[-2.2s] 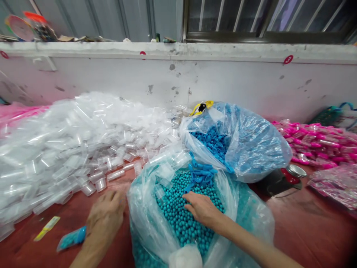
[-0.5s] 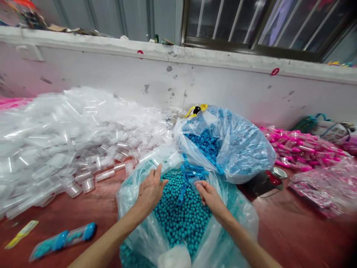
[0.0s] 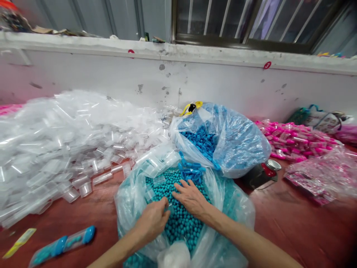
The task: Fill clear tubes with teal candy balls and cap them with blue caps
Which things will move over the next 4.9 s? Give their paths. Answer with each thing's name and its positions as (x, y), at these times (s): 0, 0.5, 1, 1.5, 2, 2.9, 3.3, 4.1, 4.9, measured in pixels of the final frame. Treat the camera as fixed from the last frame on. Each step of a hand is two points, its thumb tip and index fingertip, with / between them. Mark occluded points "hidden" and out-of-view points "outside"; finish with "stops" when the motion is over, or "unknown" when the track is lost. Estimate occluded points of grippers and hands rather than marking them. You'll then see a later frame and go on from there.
clear candy tube: hidden hidden (183, 196) (179, 203) (179, 205) (178, 208) (176, 212) (169, 208) (174, 216)
blue cap: hidden (195, 181) (188, 189) (182, 198) (181, 195) (180, 202) (180, 205) (172, 202) (173, 205)
left hand: (167, 211)/(168, 212) (198, 203)/(197, 201) (187, 197)/(183, 197) (182, 201)/(180, 202) (181, 199)/(181, 195) (180, 203)/(178, 194) (180, 215)/(178, 197) (177, 206)/(173, 195) (179, 208)/(179, 203)
right hand: (180, 196)/(175, 195) (199, 185)/(195, 179) (194, 191)/(188, 188) (190, 197)/(185, 199) (185, 195)/(185, 201) (186, 205)/(185, 212) (186, 207)/(182, 213) (181, 199)/(176, 187) (171, 231)/(170, 200)

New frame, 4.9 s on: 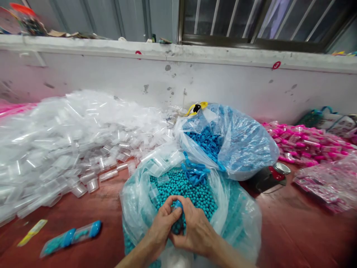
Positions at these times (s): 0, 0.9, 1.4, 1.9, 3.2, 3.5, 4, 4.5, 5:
clear candy tube: (177, 216) (129, 202) (102, 194) stops
clear candy tube: hidden hidden hidden hidden hidden hidden (183, 182) (174, 205) (179, 202)
blue cap: (177, 205) (131, 201) (102, 199) stops
right hand: (175, 231)/(174, 199) (268, 215)/(266, 207) (253, 202)/(253, 198) (257, 207)/(255, 202) (180, 180)/(179, 184) (162, 177)/(159, 177) (187, 185)/(184, 183) (189, 199)/(189, 209) (194, 180)/(190, 174)

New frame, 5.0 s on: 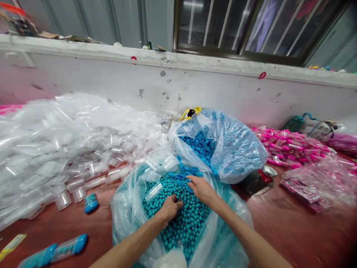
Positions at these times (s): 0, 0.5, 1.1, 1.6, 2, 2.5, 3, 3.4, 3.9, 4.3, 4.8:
clear candy tube: (172, 208) (177, 204) (176, 209) (175, 206) (174, 209) (170, 205) (172, 208) (174, 214) (128, 226) (82, 238) (82, 238)
clear candy tube: (153, 191) (153, 191) (153, 191) (153, 191) (153, 191) (153, 191) (153, 191) (153, 191) (153, 191) (164, 195) (174, 199)
blue cap: hidden hidden (179, 200) (177, 200) (175, 202) (172, 200) (172, 200) (174, 206) (132, 217) (90, 229) (90, 229)
left hand: (183, 203)/(182, 204) (181, 201)/(180, 200) (179, 202)/(179, 200) (179, 205)/(176, 192) (179, 201)/(177, 198) (174, 200)/(173, 192) (176, 204)/(175, 197) (176, 206)/(178, 203) (96, 207)/(102, 198) (149, 199)/(157, 190) (151, 200)/(155, 198)
right hand: (187, 184)/(183, 179) (188, 189)/(186, 183) (185, 206)/(177, 195) (181, 200)/(180, 206) (182, 208)/(173, 205) (179, 196)/(177, 185) (166, 228)/(170, 192) (162, 233)/(172, 197) (168, 197)/(160, 196) (162, 194)/(161, 196) (184, 200)/(184, 203)

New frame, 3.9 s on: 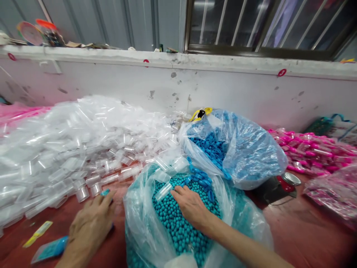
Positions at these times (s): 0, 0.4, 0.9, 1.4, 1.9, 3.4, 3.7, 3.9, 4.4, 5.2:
clear candy tube: (138, 223) (97, 229) stops
clear candy tube: (163, 191) (175, 196) (188, 202) hidden hidden (185, 205) (181, 205) (180, 205) (187, 214) (187, 215)
blue cap: (142, 214) (104, 221) stops
blue cap: hidden hidden hidden hidden hidden hidden (190, 198) (189, 200) (191, 208) (187, 206)
left hand: (112, 202)/(117, 194) (159, 199)/(167, 189) (162, 199)/(165, 197) (177, 219)/(179, 210) (186, 216)/(187, 207) (194, 205)/(192, 192) (191, 209)/(189, 192) (188, 207)/(187, 193) (192, 210)/(191, 200) (192, 209)/(192, 202)
right hand: (179, 198)/(171, 197) (173, 194)/(172, 196) (194, 203)/(194, 205) (185, 186)/(189, 183) (199, 192)/(195, 187) unknown

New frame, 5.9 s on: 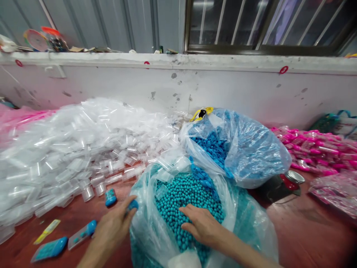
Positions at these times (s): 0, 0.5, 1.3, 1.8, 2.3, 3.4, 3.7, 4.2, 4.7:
clear candy tube: (129, 207) (100, 214) stops
clear candy tube: hidden hidden hidden (171, 196) (185, 204) (190, 199) (191, 197) hidden hidden
left hand: (134, 207)/(136, 198) (156, 184)/(161, 175) (166, 182)/(171, 179) (165, 194)/(168, 197) (187, 200)/(187, 206) (184, 209)/(186, 206) (192, 202)/(192, 204) (206, 202)/(207, 204) (198, 204)/(197, 207)
right hand: (184, 227)/(178, 213) (162, 193)/(158, 196) (174, 185)/(172, 180) (195, 198)/(193, 199) (193, 209)/(187, 200) (201, 171)/(197, 171) (193, 170)/(191, 167) (206, 180)/(202, 168) (219, 196)/(214, 194)

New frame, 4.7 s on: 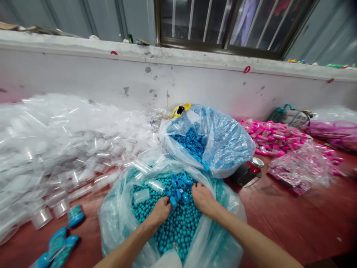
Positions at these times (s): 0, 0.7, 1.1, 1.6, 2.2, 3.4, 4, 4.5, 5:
clear candy tube: hidden (170, 203) (167, 210) (162, 215) (157, 217) (155, 209) (156, 213) stops
left hand: (178, 203)/(177, 206) (172, 197)/(175, 203) (171, 206)/(172, 208) (164, 212)/(166, 212) (158, 210)/(163, 207) (157, 205)/(159, 204) (157, 206)/(162, 204) (163, 213)/(163, 204) (162, 208)/(163, 204)
right hand: (198, 190)/(194, 189) (184, 205)/(183, 204) (178, 205)/(170, 202) (179, 203)/(180, 203) (189, 192)/(187, 191) (192, 210)/(190, 209) (186, 199)/(181, 198) (174, 210)/(171, 209) (179, 201)/(173, 196)

